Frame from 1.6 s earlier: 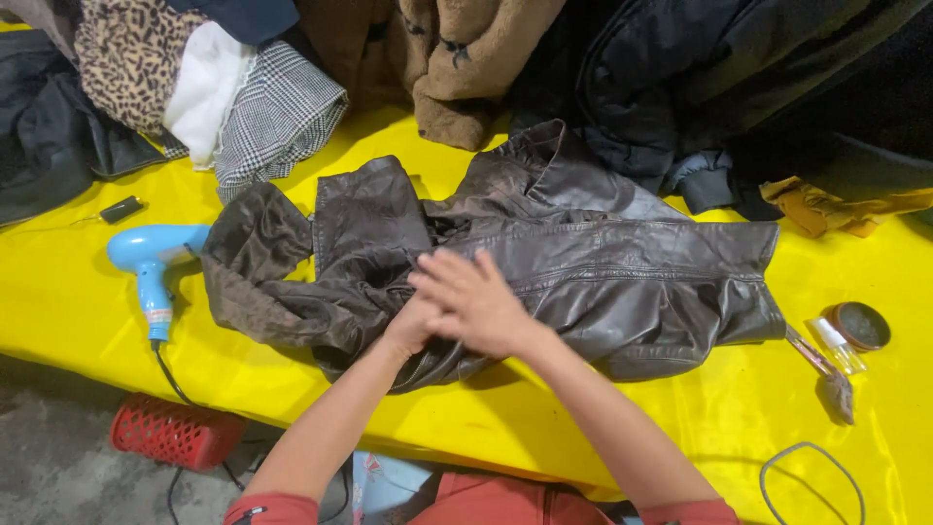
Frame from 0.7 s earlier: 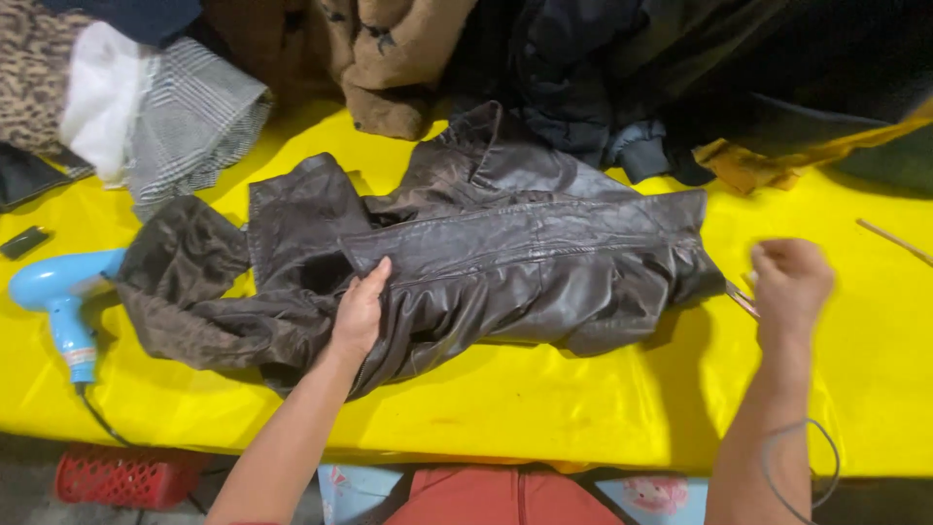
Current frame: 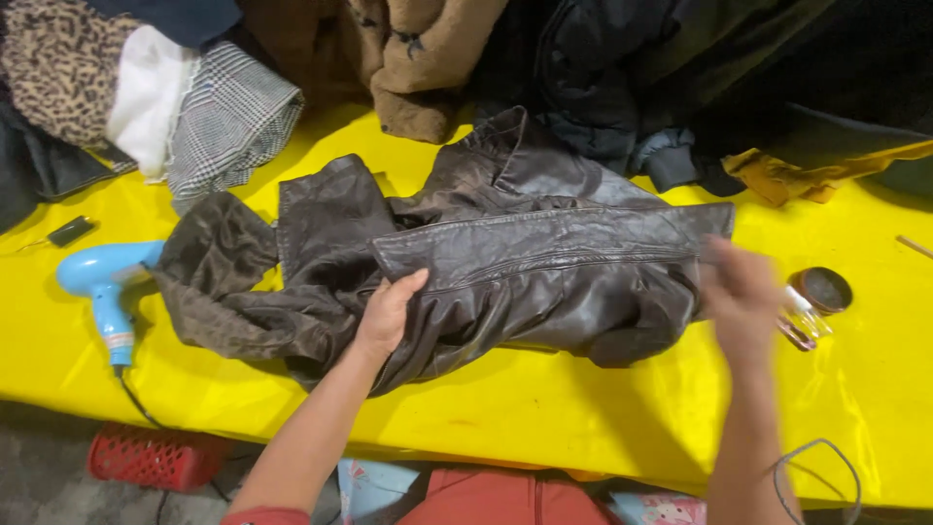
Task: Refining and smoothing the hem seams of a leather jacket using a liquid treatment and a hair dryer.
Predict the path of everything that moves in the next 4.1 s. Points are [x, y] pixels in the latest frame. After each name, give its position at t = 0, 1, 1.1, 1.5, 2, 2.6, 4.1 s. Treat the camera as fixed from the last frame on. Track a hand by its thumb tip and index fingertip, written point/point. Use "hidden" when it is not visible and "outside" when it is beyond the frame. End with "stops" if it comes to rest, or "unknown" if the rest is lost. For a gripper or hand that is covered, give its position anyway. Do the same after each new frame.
small stained polishing rag: hidden [435, 224] [483, 218] [477, 229] [461, 267] [498, 255] [548, 252]
left hand: [422, 273]/[423, 260] [444, 291]/[448, 273] [438, 287]/[444, 268] [424, 279]/[434, 266] [417, 259]/[443, 257] [412, 258]/[438, 255] [400, 256]/[422, 248]
right hand: [703, 277]/[714, 255] [448, 234]/[447, 223] [475, 227]/[478, 216] [484, 238]/[483, 226] [472, 280]/[474, 271] [497, 270]/[495, 252] [553, 264]/[557, 251]

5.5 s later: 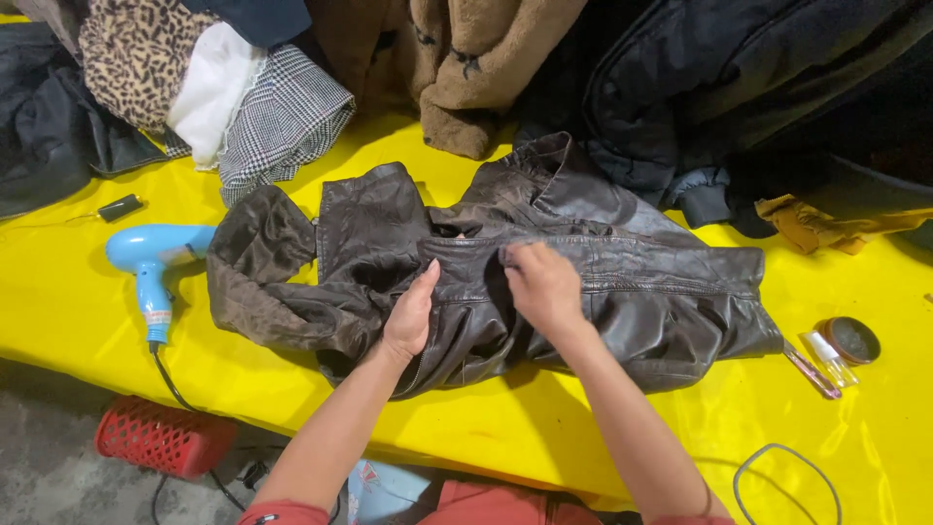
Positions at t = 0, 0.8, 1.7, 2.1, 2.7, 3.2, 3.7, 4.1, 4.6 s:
small stained polishing rag: [507, 255] [574, 262] [451, 256] [486, 259] [506, 287] [490, 284] [434, 285] [452, 252] [562, 241]
left hand: [437, 264]/[456, 256] [447, 261]/[462, 247] [437, 266]/[464, 252] [457, 269]/[470, 251] [439, 269]/[455, 255] [440, 262]/[458, 249] [418, 242]/[456, 240] [422, 257]/[468, 254] [450, 269]/[471, 259]
right hand: [517, 265]/[516, 247] [561, 271]/[570, 252] [459, 266]/[458, 248] [498, 267]/[501, 248] [514, 295]/[516, 281] [502, 294]/[504, 279] [445, 293]/[444, 274] [463, 267]/[465, 245] [559, 254]/[568, 242]

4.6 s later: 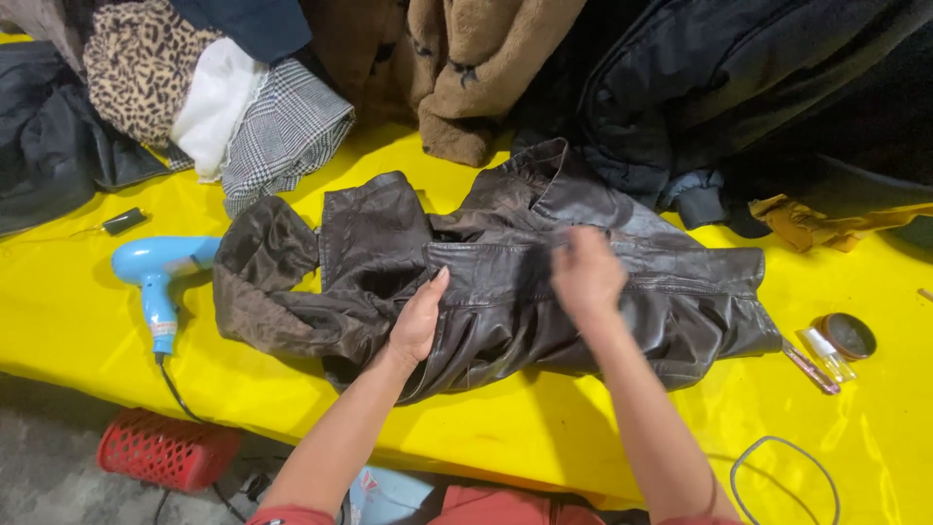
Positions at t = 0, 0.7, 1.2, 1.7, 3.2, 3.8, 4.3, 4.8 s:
small stained polishing rag: [561, 242] [550, 283] [839, 308] [867, 369] [886, 377] stops
small clear spray bottle: [827, 354] [827, 354] [827, 354] [827, 354] [626, 236] [497, 268] [594, 256] [598, 279]
left hand: [452, 272]/[473, 262] [435, 270]/[452, 264] [468, 289]/[466, 278] [465, 284]/[466, 274] [433, 255]/[460, 251] [439, 252]/[467, 251] [472, 296]/[469, 274] [473, 296]/[470, 275]
right hand: [559, 256]/[567, 244] [551, 297]/[556, 284] [832, 320]/[843, 299] [869, 370]/[901, 352] [590, 257]/[617, 213] [486, 274]/[476, 242] [580, 261]/[575, 231] [582, 286]/[577, 256]

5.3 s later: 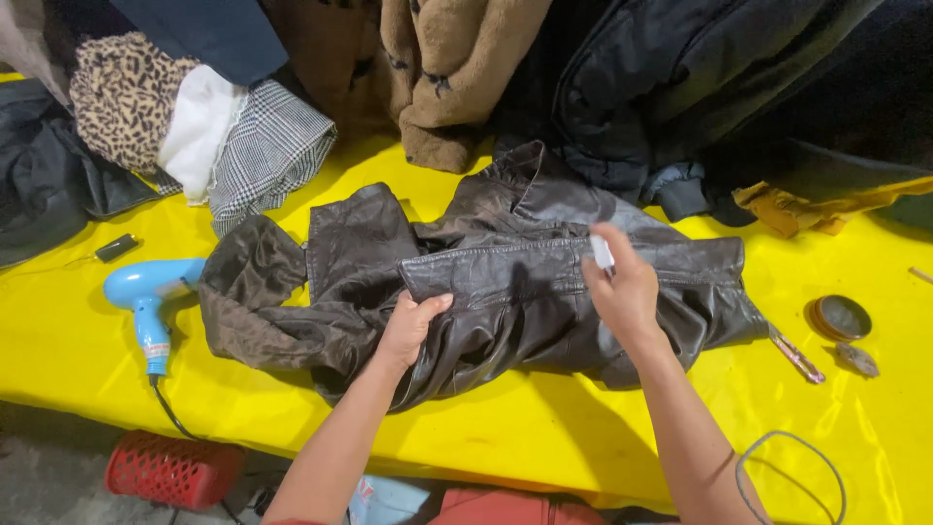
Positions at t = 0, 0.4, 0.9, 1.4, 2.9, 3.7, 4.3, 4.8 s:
small clear spray bottle: [602, 254] [563, 239] [515, 257] [514, 269] [491, 280] [770, 294] [796, 330] [808, 340]
slim pink-handled tool: [796, 356] [796, 356] [796, 356] [796, 356] [796, 356] [796, 356] [796, 356] [771, 340]
left hand: [450, 303]/[450, 285] [425, 282]/[442, 277] [432, 280]/[432, 278] [446, 317]/[442, 303] [426, 284]/[449, 283] [441, 303]/[444, 283] [457, 311]/[443, 288] [444, 294]/[441, 283]
right hand: [587, 264]/[593, 227] [546, 250]/[551, 216] [491, 272]/[492, 234] [505, 277]/[508, 259] [490, 283]/[488, 251] [744, 298]/[760, 261] [793, 342]/[799, 320] [779, 350]/[787, 328]

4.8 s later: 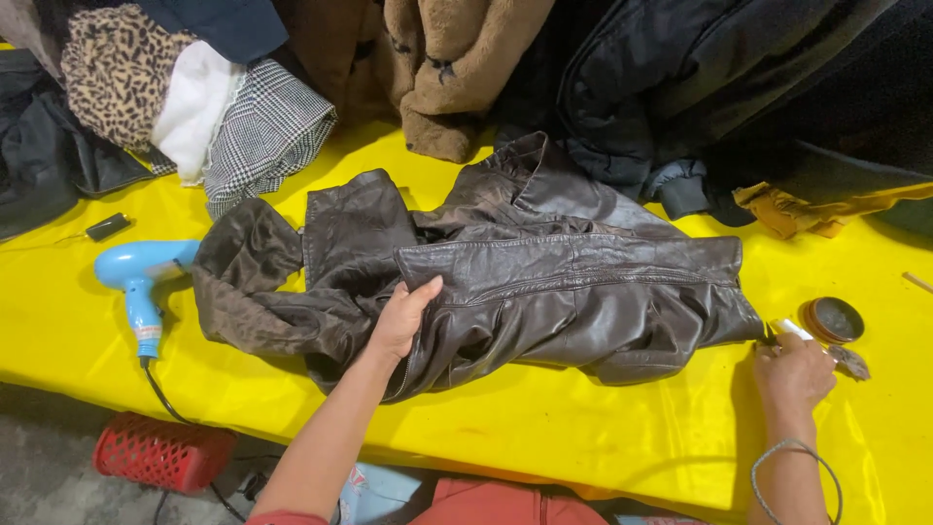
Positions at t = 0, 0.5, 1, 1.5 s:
slim pink-handled tool: [768, 338] [624, 311] [523, 255] [521, 286]
left hand: [441, 282]/[437, 271] [403, 276]/[429, 278] [419, 265]/[457, 273] [437, 270]/[468, 276]
right hand: [771, 349]/[779, 326] [613, 306]/[624, 284] [509, 279]/[526, 247] [508, 262]/[495, 241]

